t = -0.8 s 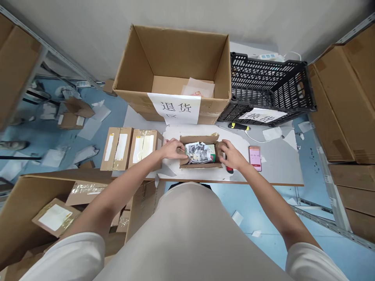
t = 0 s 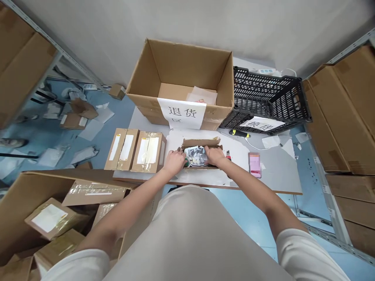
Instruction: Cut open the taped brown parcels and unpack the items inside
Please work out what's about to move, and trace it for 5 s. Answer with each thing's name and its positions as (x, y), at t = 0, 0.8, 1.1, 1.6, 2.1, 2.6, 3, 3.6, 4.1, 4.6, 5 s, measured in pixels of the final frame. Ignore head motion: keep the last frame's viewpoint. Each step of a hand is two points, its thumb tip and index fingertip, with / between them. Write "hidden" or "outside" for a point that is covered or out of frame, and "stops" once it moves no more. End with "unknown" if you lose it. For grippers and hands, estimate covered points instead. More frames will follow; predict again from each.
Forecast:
opened brown cardboard parcel: (200, 155) (200, 156) (201, 157) (203, 155) (203, 150) (202, 147) (200, 141) stops
green and white product box: (198, 158) (198, 161) (199, 160) (207, 151) (204, 149) (211, 134) (223, 161) (194, 165) (195, 165) (195, 165) (195, 162)
crumpled printed packing paper: (196, 156) (196, 156) (196, 156) (196, 156) (191, 154) (191, 143) (194, 141) stops
left hand: (185, 162)/(184, 158) (186, 167)/(187, 152) (184, 168)/(180, 151) (186, 162)/(181, 147) (189, 166)/(192, 159) (183, 151)/(190, 151) (188, 162)/(181, 144) (195, 175)/(195, 160) (196, 174)/(195, 154) (196, 173)/(198, 155) (198, 171)/(198, 156)
right hand: (208, 161)/(207, 152) (214, 160)/(211, 153) (215, 163)/(212, 153) (211, 158)/(211, 145) (207, 158)/(202, 147) (218, 145)/(214, 130) (246, 169)/(251, 154) (205, 175)/(204, 166) (198, 170)/(194, 159) (198, 167)/(194, 156) (198, 167)/(195, 155)

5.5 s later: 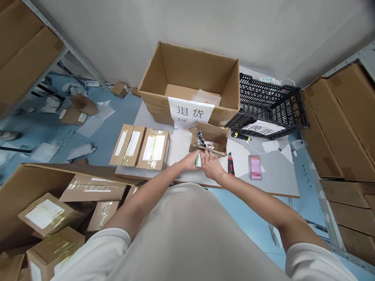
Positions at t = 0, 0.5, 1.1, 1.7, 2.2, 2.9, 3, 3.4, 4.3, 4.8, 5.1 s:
green and white product box: (200, 160) (204, 160) (205, 160) (204, 159) (203, 158) (205, 154) stops
pink bottle with steel cap: hidden hidden (203, 161) (202, 161) (203, 160) (220, 145) (224, 147) (228, 150) (225, 150) (224, 154) (221, 155)
left hand: (202, 169)/(203, 157) (205, 170)/(204, 154) (197, 164)/(204, 152) (201, 169)/(204, 152) (202, 169)/(203, 152) (212, 169)/(209, 151) (211, 169)/(217, 159) (219, 171)/(222, 160) (209, 168)/(213, 160) (202, 168)/(215, 168) (201, 164)/(217, 172)
right hand: (203, 166)/(201, 153) (213, 151)/(212, 144) (213, 167)/(209, 168) (200, 166)/(205, 157) (206, 164)/(210, 156) (247, 121)/(238, 118) (250, 121)/(237, 117) (245, 126)/(237, 122) (244, 128)/(240, 122) (249, 136)/(240, 126) (240, 136)/(236, 131)

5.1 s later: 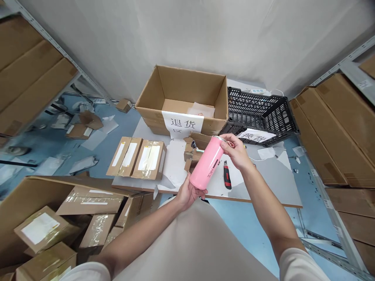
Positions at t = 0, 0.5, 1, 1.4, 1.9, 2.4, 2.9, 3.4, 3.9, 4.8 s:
green and white product box: (191, 163) (191, 163) (193, 166) (195, 167) (193, 167) (194, 168) (196, 169) (194, 168) (195, 168) (198, 165)
pink bottle with steel cap: (208, 162) (211, 163) (211, 153) (204, 167) (194, 170) (195, 170) hidden hidden hidden hidden
left hand: (190, 172)/(206, 180) (192, 174)/(204, 183) (196, 181)/(186, 156) (199, 180)/(197, 161) (196, 179)/(193, 162) (197, 180)/(191, 165) (197, 181)/(196, 166) (198, 180)/(195, 169) (197, 179)/(197, 173) (204, 171)/(198, 163)
right hand: (222, 144)/(220, 139) (226, 146)/(226, 139) (230, 154)/(237, 147) (211, 175)/(212, 167) (194, 175)/(193, 171) (201, 175)/(196, 172) (210, 170)/(209, 166) (203, 176)/(197, 169) (203, 172)/(200, 165) (203, 155)/(202, 157)

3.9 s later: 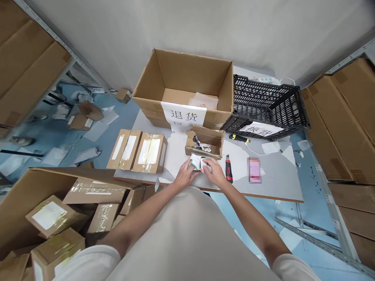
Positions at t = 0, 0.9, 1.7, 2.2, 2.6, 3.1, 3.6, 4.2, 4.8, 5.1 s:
opened brown cardboard parcel: (205, 143) (205, 143) (205, 143) (205, 143) (205, 143) (206, 141) (207, 142) (203, 149) (241, 202) (249, 257)
green and white product box: (196, 163) (199, 160) (198, 165) (198, 166) (275, 125) (241, 107) stops
left hand: (197, 174)/(198, 168) (205, 166)/(199, 158) (192, 175)/(193, 157) (183, 158)/(188, 150) (190, 153)/(191, 146) (188, 154)/(193, 151) (190, 152)/(194, 147) (189, 160)/(186, 149) (213, 200)/(220, 183) unknown
right hand: (204, 168)/(201, 160) (205, 149)/(204, 152) (199, 175)/(197, 168) (200, 176)/(197, 168) (286, 152)/(298, 138) (243, 110)/(245, 105) unknown

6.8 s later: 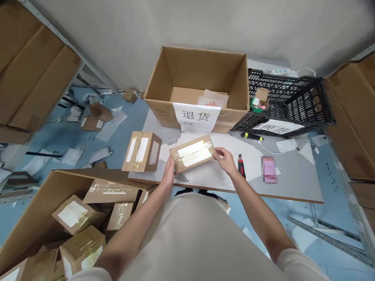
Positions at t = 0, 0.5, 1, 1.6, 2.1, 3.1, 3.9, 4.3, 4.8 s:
taped brown parcel with white labels: (194, 153) (214, 165) (213, 165) (210, 165) (209, 166) (212, 168) stops
left hand: (171, 159)/(174, 153) (198, 160)/(198, 155) unknown
right hand: (212, 153)/(211, 151) (231, 176)/(232, 174) (229, 182)/(231, 173) (228, 164)/(226, 169) (228, 181)/(228, 171) (236, 171)/(230, 170) (229, 167)/(227, 172) (231, 177)/(229, 171) (232, 171)/(229, 170)

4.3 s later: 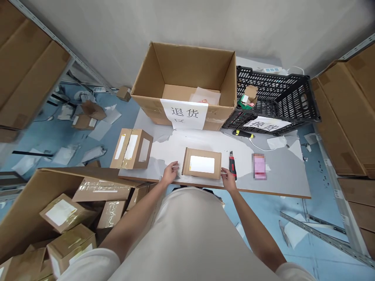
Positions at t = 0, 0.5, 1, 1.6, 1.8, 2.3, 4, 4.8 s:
taped brown parcel with white labels: (202, 164) (203, 164) (204, 161) (204, 162) (204, 162) (204, 162) (207, 161) (210, 161)
red and black utility knife: (232, 165) (232, 165) (232, 162) (225, 150) (203, 160) (198, 161) (250, 169) (238, 174)
left hand: (178, 170)/(179, 163) (188, 169)/(185, 161) (189, 165)/(184, 158) (187, 171)/(186, 164) (192, 179)/(197, 172) (191, 174)/(197, 170) (193, 172)/(199, 168) (202, 171)/(203, 149)
right hand: (222, 173)/(220, 168) (221, 167)/(219, 167) (228, 163)/(228, 162) (225, 161)/(220, 149) (211, 165)/(202, 156) (207, 164)/(194, 159) (260, 180)/(249, 169) (239, 181)/(236, 171)

